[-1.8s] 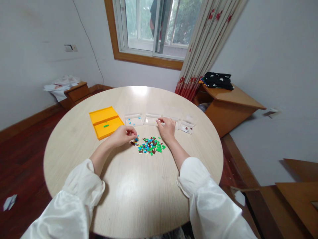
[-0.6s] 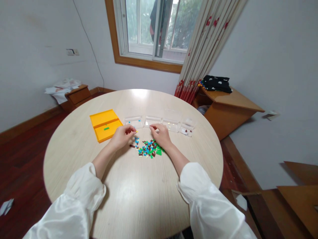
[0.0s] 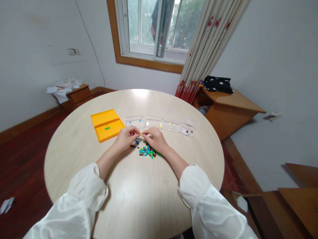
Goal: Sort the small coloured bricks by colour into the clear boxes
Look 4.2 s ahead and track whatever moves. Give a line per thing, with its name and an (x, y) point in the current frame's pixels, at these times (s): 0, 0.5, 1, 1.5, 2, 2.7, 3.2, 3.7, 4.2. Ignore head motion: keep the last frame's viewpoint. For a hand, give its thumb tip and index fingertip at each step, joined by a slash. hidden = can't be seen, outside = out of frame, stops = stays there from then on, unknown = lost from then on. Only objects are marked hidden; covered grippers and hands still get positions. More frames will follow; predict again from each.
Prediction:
small yellow brick: (141, 134) (154, 126) (160, 125) stops
small cream brick: hidden hidden hidden hidden hidden (141, 137) (140, 136) (154, 126) (162, 123)
left hand: (140, 134)/(139, 135) (139, 131)/(137, 124) (143, 142)/(140, 145) (138, 150)/(141, 151) (139, 149)/(141, 151) (140, 138)/(139, 140) (142, 135)/(139, 139) (138, 133)/(137, 138) (142, 138)/(138, 143)
right hand: (142, 135)/(141, 135) (155, 126)/(153, 127) (161, 123)/(159, 123) (160, 124)/(158, 124) (158, 124)/(157, 124) (144, 136)/(142, 137) (141, 136)/(141, 138) (155, 126)/(154, 127) (162, 122)/(160, 122)

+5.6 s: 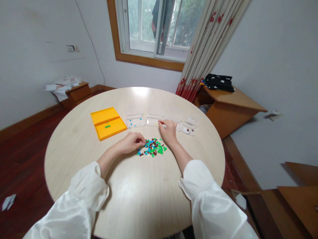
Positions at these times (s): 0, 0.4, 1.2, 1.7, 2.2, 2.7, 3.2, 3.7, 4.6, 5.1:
tiny pale brick: (145, 143) (142, 130) (143, 132) (144, 132) (147, 130) (162, 119) hidden hidden hidden hidden
left hand: (143, 144)/(144, 146) (141, 131)/(141, 133) (144, 133)/(144, 134) (144, 132)/(144, 133) (144, 132)/(143, 134) (142, 133)/(143, 134) (139, 141)/(144, 145) (140, 141)/(142, 144) (138, 136)/(139, 138) (134, 131)/(135, 133)
right hand: (159, 123)/(157, 123) (150, 130)/(147, 129) (143, 134)/(144, 133) (144, 133)/(145, 134) (147, 130)/(147, 131) (162, 119)/(160, 120) (156, 125)/(153, 126) (152, 148)/(150, 147) (158, 138)/(156, 140) (156, 135)/(154, 136)

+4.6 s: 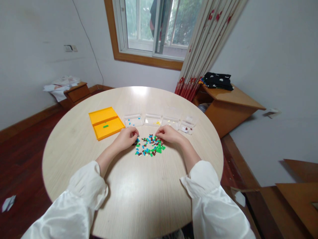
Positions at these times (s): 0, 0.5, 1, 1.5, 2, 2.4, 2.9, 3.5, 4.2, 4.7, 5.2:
small blue brick: hidden (151, 136) (151, 136) (150, 136) (145, 136) (130, 123) (131, 124) hidden hidden hidden hidden
small blue brick: hidden hidden hidden hidden hidden hidden hidden hidden (138, 138) (136, 131) (130, 121)
left hand: (137, 136)/(138, 137) (133, 130)/(133, 132) (133, 134)/(136, 136) (138, 135)/(139, 137) (144, 137)/(145, 137) (130, 124)/(130, 125) (129, 123)/(128, 121) (137, 136)/(141, 138) (138, 137)/(140, 138) (136, 132)/(137, 133) (127, 123)/(130, 121)
right hand: (157, 137)/(155, 140) (155, 134)/(153, 135) (154, 137)/(149, 137) (151, 136)/(150, 137) (146, 137)/(145, 137) (147, 134)/(145, 133) stops

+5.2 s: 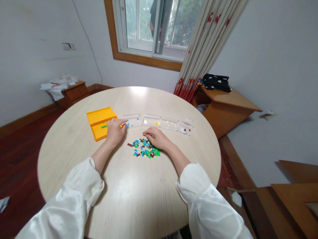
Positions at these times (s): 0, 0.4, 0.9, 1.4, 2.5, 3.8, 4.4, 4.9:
small blue brick: hidden hidden (136, 141) (136, 141) (131, 127) (127, 122) hidden hidden
left hand: (125, 124)/(127, 122) (129, 127)/(130, 128) (137, 142)/(135, 142) (136, 141)/(136, 142) (133, 126)/(132, 126) (125, 123)/(126, 124) (135, 131)/(134, 135) (135, 132)/(136, 134)
right hand: (146, 135)/(142, 135) (146, 135)/(142, 135) (146, 136)/(141, 136) (143, 137)/(139, 137) (139, 141)/(136, 141) (139, 142)/(137, 141) (139, 142)/(138, 142) (141, 137)/(139, 138)

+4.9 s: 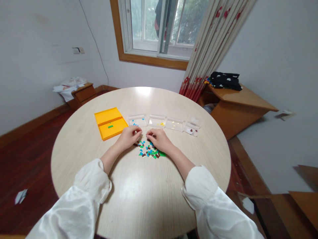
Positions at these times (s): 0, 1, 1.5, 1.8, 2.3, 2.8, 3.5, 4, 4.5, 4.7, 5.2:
small blue brick: (147, 136) (147, 132) (141, 128) (133, 123) (133, 123) hidden hidden hidden hidden hidden hidden
small blue brick: hidden hidden hidden hidden (144, 139) (146, 133) (146, 132) (133, 124) (131, 123) hidden hidden
left hand: (141, 132)/(142, 134) (144, 133)/(147, 134) (139, 128)/(140, 129) (130, 124)/(131, 124) (131, 124)/(132, 123) (145, 132)/(146, 132) (146, 133)/(146, 134) (133, 125)/(134, 125) (131, 124)/(131, 124) (132, 125)/(133, 125) (137, 129)/(138, 130)
right hand: (146, 137)/(145, 138) (147, 133)/(147, 129) (148, 134)/(145, 132) (145, 142)/(143, 143) (145, 140)/(143, 141) (149, 133)/(145, 132) (149, 133)/(146, 133) (149, 133)/(146, 133) (149, 135)/(145, 135) (152, 133)/(147, 133) (144, 140)/(140, 140)

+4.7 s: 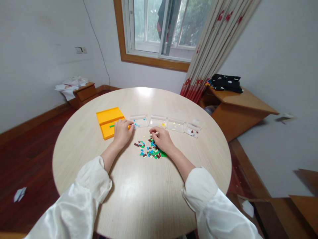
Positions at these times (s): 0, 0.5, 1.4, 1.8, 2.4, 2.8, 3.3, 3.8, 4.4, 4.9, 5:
small cream brick: (144, 137) (145, 137) (148, 135) (162, 123) (180, 118) hidden hidden hidden hidden hidden hidden
small dark brown brick: hidden hidden hidden (155, 136) (155, 136) (155, 136) (155, 136) (155, 137) (155, 133) (149, 131) (149, 132)
left hand: (134, 125)/(135, 125) (139, 129)/(139, 130) (139, 129)/(139, 131) (138, 129)/(139, 131) (138, 130)/(139, 132) (140, 131)/(138, 135) (141, 131)/(136, 137) (141, 132)/(136, 137) (143, 131)/(138, 136) (151, 135)/(151, 137) (151, 135)/(150, 137)
right hand: (153, 133)/(148, 133) (145, 141)/(142, 140) (150, 136)/(146, 136) (166, 125)/(161, 124) (184, 122)/(179, 118) (181, 123)/(176, 119) (167, 128)/(161, 127) (156, 137)/(153, 137) (156, 133)/(154, 133) (149, 131)/(147, 131) (149, 132)/(147, 131)

